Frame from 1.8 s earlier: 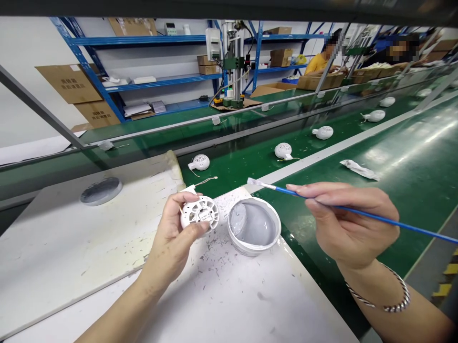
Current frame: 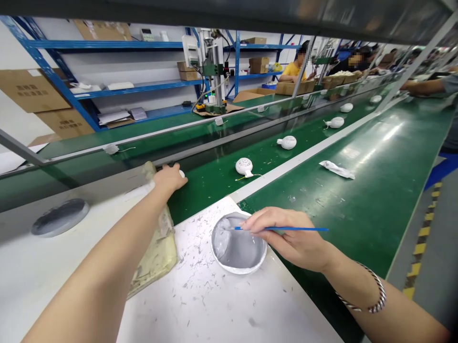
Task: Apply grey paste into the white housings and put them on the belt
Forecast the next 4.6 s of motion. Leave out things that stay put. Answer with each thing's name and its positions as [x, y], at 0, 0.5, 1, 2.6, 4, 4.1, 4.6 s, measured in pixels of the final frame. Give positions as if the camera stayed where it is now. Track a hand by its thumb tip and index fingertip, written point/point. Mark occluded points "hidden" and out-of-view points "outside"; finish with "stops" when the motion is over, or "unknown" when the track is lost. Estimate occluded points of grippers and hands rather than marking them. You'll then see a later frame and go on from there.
blue-handled paintbrush: [278, 229] [263, 202] [260, 198] [284, 237] [280, 220] [276, 221] [265, 210]
round white plastic housing: [180, 174] [103, 193] hidden [190, 268] hidden hidden hidden
round white plastic housing: [244, 166] [244, 166] [244, 166] [244, 166] [244, 166] [244, 166] [179, 198]
left hand: [184, 170]/[178, 167] [112, 172]/[126, 172] [170, 216]/[151, 191] [203, 251]/[201, 230] unknown
right hand: [258, 230]/[250, 235] [255, 202]/[260, 202] [257, 194]/[261, 193] [259, 241]/[269, 244] [257, 223]/[250, 225] [255, 224]/[248, 226] [251, 214]/[252, 213]

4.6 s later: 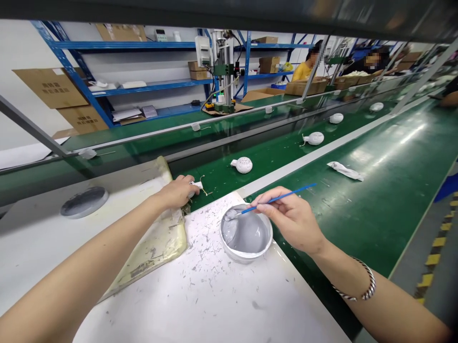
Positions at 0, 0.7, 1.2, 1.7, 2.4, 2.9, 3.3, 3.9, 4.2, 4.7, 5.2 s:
blue-handled paintbrush: [272, 201] [263, 192] [264, 193] [266, 194] [278, 226] [311, 221] [256, 270] [289, 218] [283, 195] [286, 196] [275, 205]
round white plastic housing: [192, 188] [170, 170] [178, 206] [180, 220] [198, 253] [193, 253] [207, 274] [60, 216] hidden hidden hidden
round white plastic housing: [243, 165] [243, 165] [243, 165] [243, 165] [243, 165] [243, 165] [243, 165] [243, 165] [243, 165] [206, 168] [151, 172]
left hand: [189, 199]/[197, 195] [180, 169]/[173, 163] [191, 214]/[175, 186] [178, 203]/[180, 196] [202, 223]/[203, 221] [203, 248]/[196, 223] [221, 273]/[210, 241] [99, 216]/[81, 204] unknown
right hand: [258, 204]/[259, 204] [262, 184]/[264, 190] [264, 188]/[267, 189] [268, 185]/[271, 191] [264, 228]/[276, 227] [286, 222]/[295, 222] [251, 271]/[232, 282] [268, 209]/[257, 203] [267, 194]/[268, 191] [267, 199]/[268, 197] [258, 208]/[253, 211]

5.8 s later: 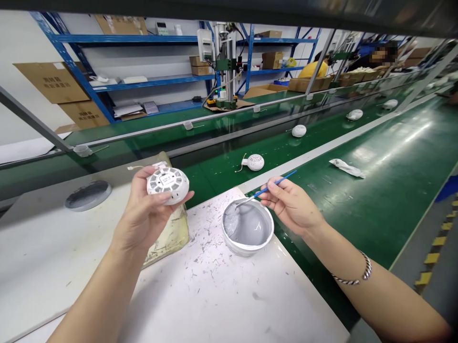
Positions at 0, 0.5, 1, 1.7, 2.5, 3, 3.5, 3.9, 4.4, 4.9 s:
blue-handled paintbrush: [267, 189] [271, 186] [274, 186] [278, 211] [255, 257] [279, 213] [295, 204] [290, 202] [274, 204] [269, 188]
round white plastic housing: [168, 185] [192, 208] [208, 231] [203, 234] [211, 251] [18, 222] hidden hidden hidden hidden
round white plastic housing: [255, 162] [255, 162] [255, 162] [255, 162] [255, 162] [255, 162] [255, 162] [193, 185] [162, 175] [159, 187]
left hand: [174, 190]/[157, 170] [196, 207]/[190, 180] [200, 201]/[213, 209] [212, 221]/[208, 203] [219, 249]/[219, 222] [70, 214]/[60, 204] [121, 195]/[116, 187] [203, 187]/[200, 181] [154, 168]/[168, 168] [165, 186]/[169, 171]
right hand: [267, 181]/[270, 187] [272, 179]/[274, 183] [281, 177]/[282, 181] [261, 211]/[271, 211] [257, 262]/[227, 262] [276, 216]/[263, 212] [271, 204]/[263, 201] [271, 203]/[265, 204] [256, 208]/[252, 211] [268, 179]/[270, 186]

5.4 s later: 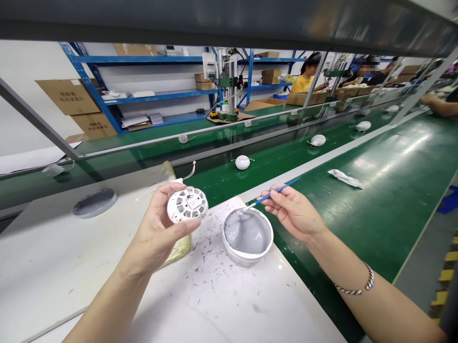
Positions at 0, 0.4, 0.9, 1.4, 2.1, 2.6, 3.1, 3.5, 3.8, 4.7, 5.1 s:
blue-handled paintbrush: [269, 196] [272, 197] [276, 219] [287, 218] [255, 264] [309, 226] [311, 208] [282, 220] [274, 219] [273, 197] [274, 196]
round white plastic housing: [188, 206] [201, 228] [209, 241] [206, 239] [216, 258] hidden hidden hidden hidden hidden hidden
round white plastic housing: [242, 162] [242, 162] [242, 162] [242, 162] [242, 162] [242, 162] [242, 162] [192, 174] [179, 171] [193, 207] [210, 222]
left hand: [199, 218]/[183, 189] [209, 215]/[201, 210] [207, 213]/[211, 222] [211, 241]/[204, 218] [231, 268]/[219, 239] unknown
right hand: [269, 190]/[270, 192] [274, 188]/[276, 194] [270, 217]/[275, 216] [275, 217]/[281, 218] [260, 271]/[232, 273] [283, 216]/[278, 204] [280, 208]/[278, 204] [264, 221]/[258, 221] [259, 221]/[252, 222] [272, 188]/[274, 197] [278, 188]/[280, 193]

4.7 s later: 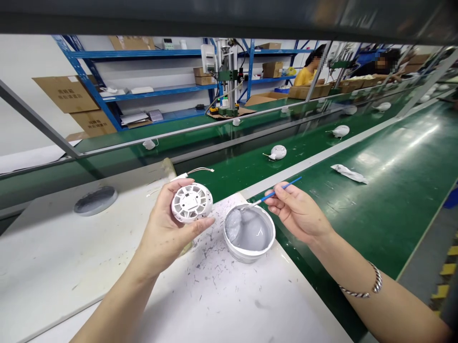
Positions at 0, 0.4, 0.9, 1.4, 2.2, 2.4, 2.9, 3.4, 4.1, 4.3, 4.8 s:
blue-handled paintbrush: [275, 192] [277, 191] [291, 219] [331, 218] [263, 249] [262, 248] [310, 224] [319, 194] [294, 203] [288, 208] [271, 202]
round white plastic housing: [192, 204] [210, 220] [219, 236] [210, 227] [223, 247] [222, 247] hidden hidden hidden hidden hidden
round white plastic housing: [278, 152] [278, 152] [278, 152] [278, 152] [278, 152] [278, 152] [278, 152] [278, 152] [221, 164] [184, 151] hidden
left hand: [214, 221]/[193, 185] [216, 217]/[214, 196] [218, 215]/[224, 215] [224, 230]/[214, 209] [231, 253]/[228, 227] [228, 251]/[224, 226] unknown
right hand: [274, 184]/[276, 193] [280, 183]/[282, 188] [280, 218]/[284, 220] [305, 219]/[311, 217] [276, 269]/[242, 260] [275, 267]/[241, 257] [293, 211]/[285, 206] [292, 190]/[290, 178] [275, 203]/[267, 203] [270, 208]/[260, 209] [261, 205]/[260, 204]

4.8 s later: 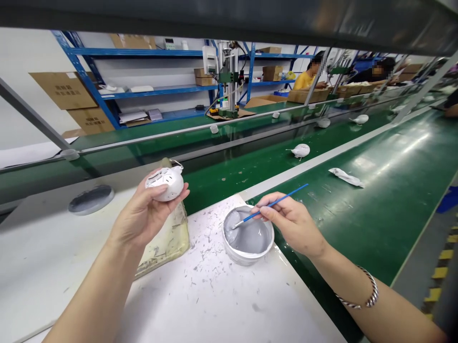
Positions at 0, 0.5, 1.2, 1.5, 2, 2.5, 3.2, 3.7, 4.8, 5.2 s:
blue-handled paintbrush: [270, 205] [270, 199] [274, 195] [276, 195] [289, 236] [312, 287] [328, 294] [307, 271] [293, 285] [290, 290]
round white plastic housing: hidden [170, 196] [195, 213] [204, 232] [207, 245] [206, 243] [212, 251] [220, 285] [234, 281] [233, 271]
left hand: [168, 183]/[164, 170] [186, 200]/[169, 174] [209, 224]/[199, 190] [202, 204]/[208, 212] [208, 210]/[217, 219] [207, 208]/[216, 218] [212, 213]/[223, 224] [228, 237]/[238, 254] [246, 281]/[244, 247] [250, 298]/[241, 240]
right hand: [260, 207]/[259, 206] [270, 190]/[271, 196] [273, 189]/[275, 193] [279, 187]/[282, 192] [267, 236]/[274, 237] [272, 270]/[264, 280] [294, 287]/[290, 288] [279, 275]/[271, 282] [289, 289]/[259, 284] [309, 319]/[259, 296]

